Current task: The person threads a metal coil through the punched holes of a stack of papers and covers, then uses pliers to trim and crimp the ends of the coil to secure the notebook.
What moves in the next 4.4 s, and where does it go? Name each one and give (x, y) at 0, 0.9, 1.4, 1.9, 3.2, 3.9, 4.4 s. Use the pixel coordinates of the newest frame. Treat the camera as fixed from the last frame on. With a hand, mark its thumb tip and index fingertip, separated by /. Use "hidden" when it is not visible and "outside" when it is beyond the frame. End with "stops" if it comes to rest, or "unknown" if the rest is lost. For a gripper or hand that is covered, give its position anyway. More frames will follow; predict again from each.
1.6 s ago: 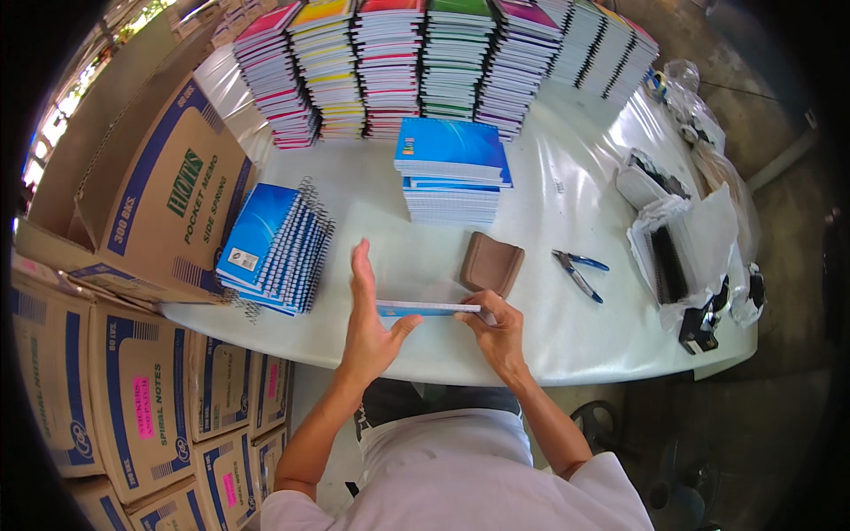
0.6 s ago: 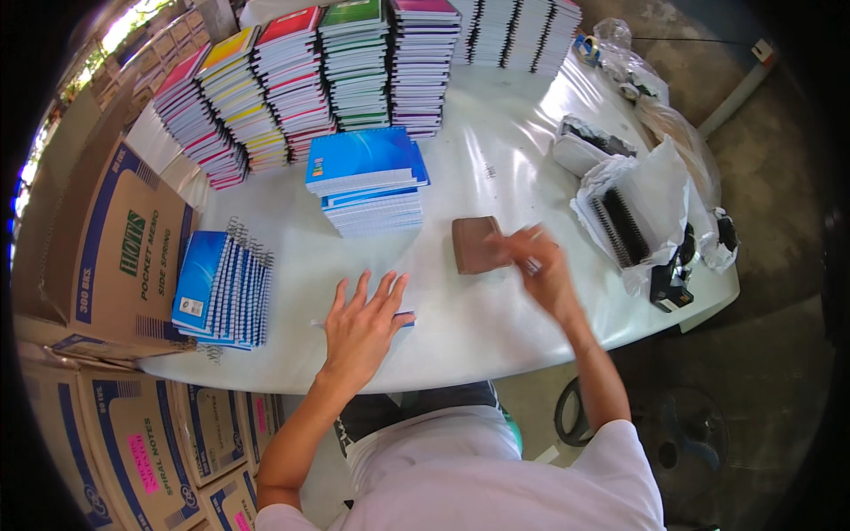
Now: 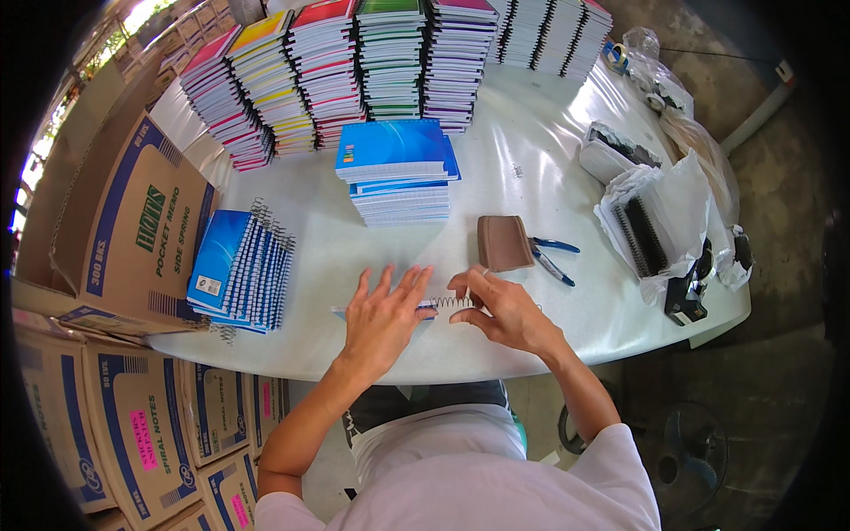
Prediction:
blue pocket notebook: (388, 311) (390, 322) (398, 311) (392, 312) (367, 284) (363, 265) (353, 272)
metal spiral coil: (467, 304) (465, 339) (472, 304) (447, 312) (379, 272) (382, 264) (376, 271)
brown leather pad: (505, 243) (489, 244) (445, 287) (412, 292) (473, 248) stops
blue-handled pliers: (550, 255) (550, 255) (550, 255) (550, 255) (537, 249) (401, 332) (390, 348)
left hand: (430, 313)/(432, 267) (423, 333)/(432, 270) (407, 320)/(402, 249) (391, 317)/(367, 240) (358, 294)/(353, 259) (372, 305)/(366, 261) (358, 307)/(356, 268)
right hand: (460, 309)/(453, 293) (509, 275)/(487, 252) (469, 291)/(445, 287) (443, 290)/(429, 284) (528, 262)/(533, 228) (404, 344)/(395, 307) (399, 343)/(386, 331)

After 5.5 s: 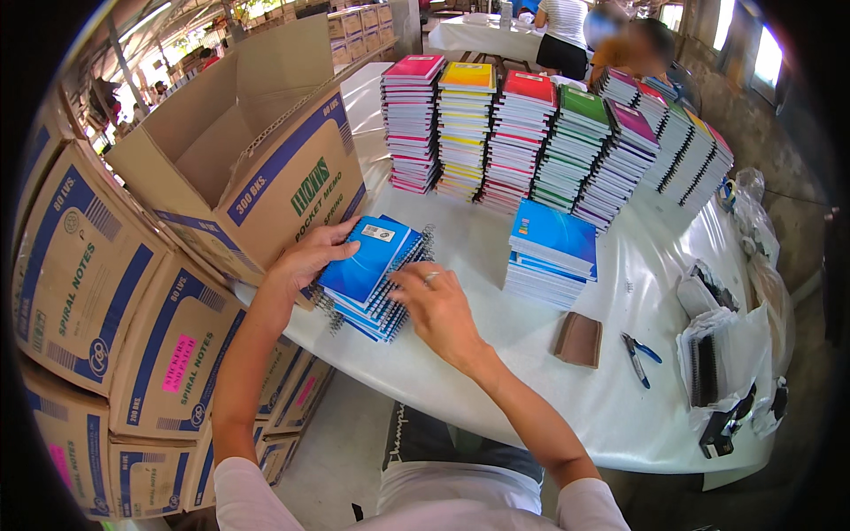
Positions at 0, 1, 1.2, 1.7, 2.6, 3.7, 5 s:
blue pocket notebook: (554, 231) (557, 230) (556, 275) (502, 355) (508, 360) (491, 369) (512, 358)
metal spiral coil: hidden hidden hidden hidden (580, 374) (562, 390) (550, 371)
brown leather pad: (578, 340) (578, 340) (578, 340) (578, 340) (578, 340) (581, 337) (541, 342)
left hand: (360, 241)/(364, 220) (468, 262)/(472, 206) (487, 294)/(467, 219) (516, 369)/(535, 333) (525, 372)/(540, 340) (517, 388)/(541, 343) (507, 364)/(508, 285)
right hand: (400, 298)/(393, 277) (592, 233)/(602, 246) (590, 287)/(599, 291) (620, 354)/(622, 345) (561, 375)/(559, 357) (582, 362)/(582, 340) (564, 359)/(547, 350)

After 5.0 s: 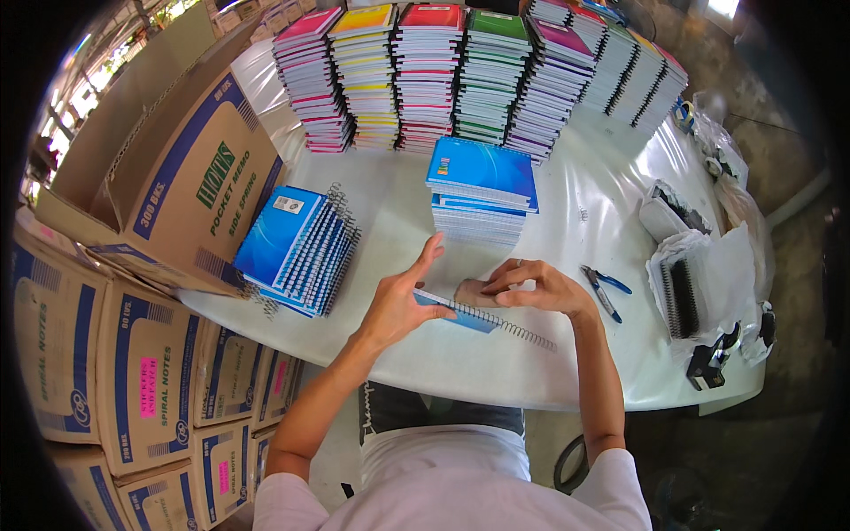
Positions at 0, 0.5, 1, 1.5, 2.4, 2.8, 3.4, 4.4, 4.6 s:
blue pocket notebook: (454, 313) (459, 317) (467, 317) (454, 294) (444, 285) (358, 248) (250, 202) (282, 245) (290, 244)
metal spiral coil: (499, 323) (490, 318) (479, 307) (466, 280) (459, 287) (372, 237) (251, 197) hidden hidden
brown leather pad: (481, 292) (484, 290) (491, 276) (527, 296) stops
blue-handled pliers: (603, 288) (603, 288) (603, 288) (603, 294) (460, 355) (581, 288) (610, 300) stops
left hand: (452, 320)/(436, 235) (455, 322)/(424, 240) (450, 320)/(442, 259) (445, 307)/(443, 269) (419, 310)/(449, 271) (341, 274)/(342, 222) (241, 238)/(227, 186) (260, 223)/(270, 236) (271, 227)/(280, 238)
right hand: (511, 308)/(492, 299) (503, 302)/(484, 294) (507, 300)/(505, 276) (598, 307)/(599, 279) (460, 362)/(454, 342) (574, 300)/(576, 284) (347, 217)/(363, 141) (358, 278)/(353, 263) (344, 294)/(346, 281)

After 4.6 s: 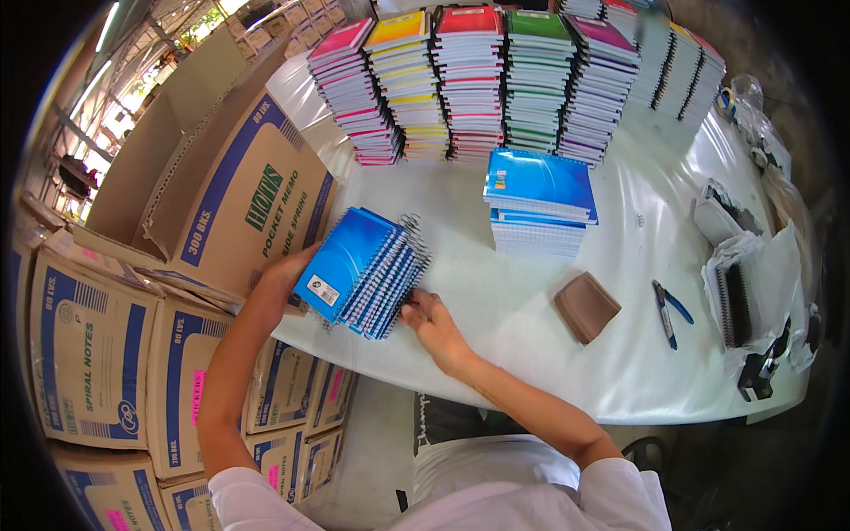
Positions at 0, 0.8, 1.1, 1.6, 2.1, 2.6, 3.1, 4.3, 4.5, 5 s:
blue pocket notebook: (344, 262) (401, 283) (434, 301) stops
blue-handled pliers: (667, 308) (667, 308) (664, 300) (649, 338) (463, 339) (442, 323) (452, 329) (449, 326) (449, 340) (450, 343)
stack of blue spiral-bound notebooks: (364, 275) (395, 295) (408, 306) stops
left hand: (323, 243)/(334, 254) (377, 203)/(394, 229) (437, 296)/(448, 238) (429, 293)/(442, 248) (444, 271)/(487, 243) (445, 273)/(504, 239) (443, 269)/(499, 247) (443, 275)/(488, 257) (442, 277)/(483, 260) (445, 284)/(475, 274)
right hand: (402, 309)/(403, 295) (414, 331)/(401, 293) (659, 318)/(677, 288) (643, 347)/(650, 328) (470, 319)/(427, 333) (463, 283)/(408, 331) (474, 288)/(413, 334) (466, 293)/(422, 341) (469, 299)/(420, 346) (470, 308)/(420, 351)

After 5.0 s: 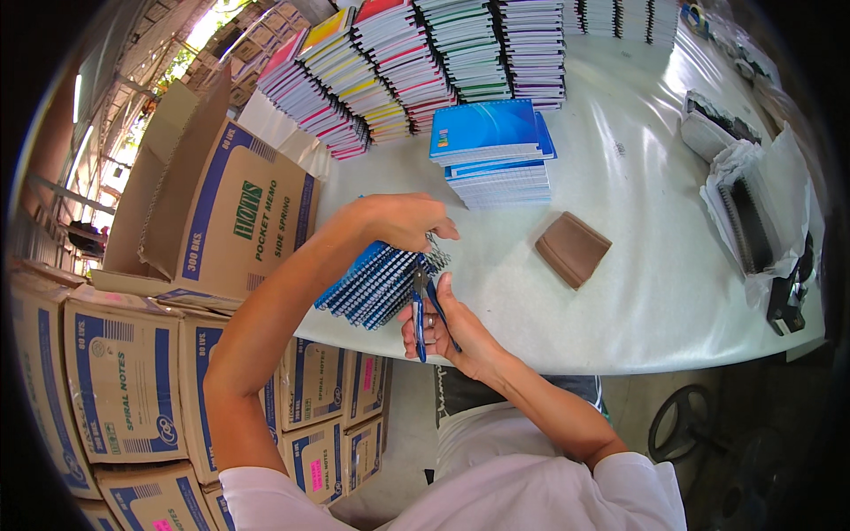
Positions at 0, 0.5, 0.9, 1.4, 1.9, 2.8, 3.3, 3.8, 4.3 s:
blue-handled pliers: (425, 304) (425, 306) (428, 300) (426, 300) (438, 305) (433, 299) (434, 306) (439, 316) (438, 308)
left hand: (423, 251)/(454, 236) (424, 254)/(452, 237) (423, 255)/(449, 241) (426, 259)/(440, 250) (429, 263)/(437, 254) (425, 260)/(427, 252) (429, 261)/(429, 256) (429, 257)/(429, 257) (430, 268)/(430, 251)
right hand: (448, 268)/(407, 318) (447, 268)/(406, 319) (452, 267)/(414, 318) (444, 268)/(409, 319) (456, 267)/(429, 319) (449, 268)/(424, 321) (451, 271)/(417, 320) (457, 279)/(424, 329) (454, 275)/(426, 326)

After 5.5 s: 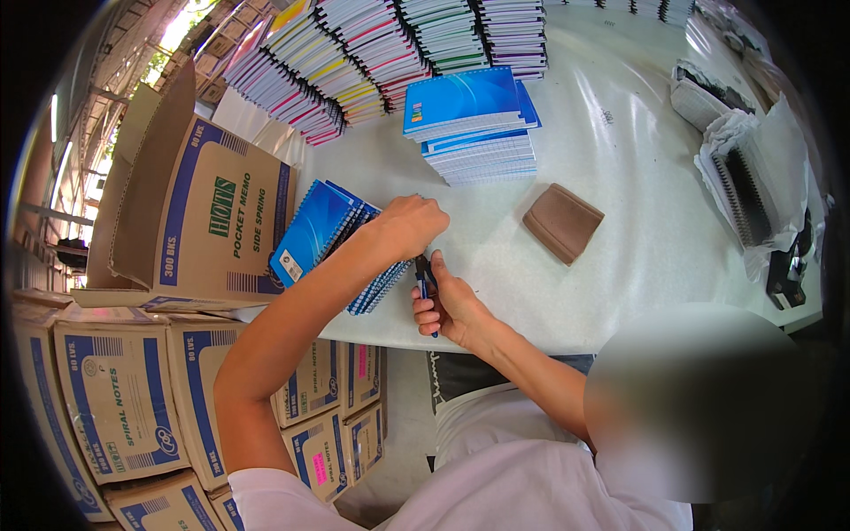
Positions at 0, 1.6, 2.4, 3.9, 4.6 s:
blue-handled pliers: (426, 284) (519, 282) (416, 252) (417, 245) (411, 244)
left hand: (411, 237)/(420, 229) (384, 303)/(310, 295) (385, 282)/(310, 269) (391, 276)/(309, 280) unknown
right hand: (442, 251)/(416, 296) (540, 305)/(503, 286) (431, 246)/(405, 252) (437, 238)/(410, 248) (430, 242)/(410, 249)

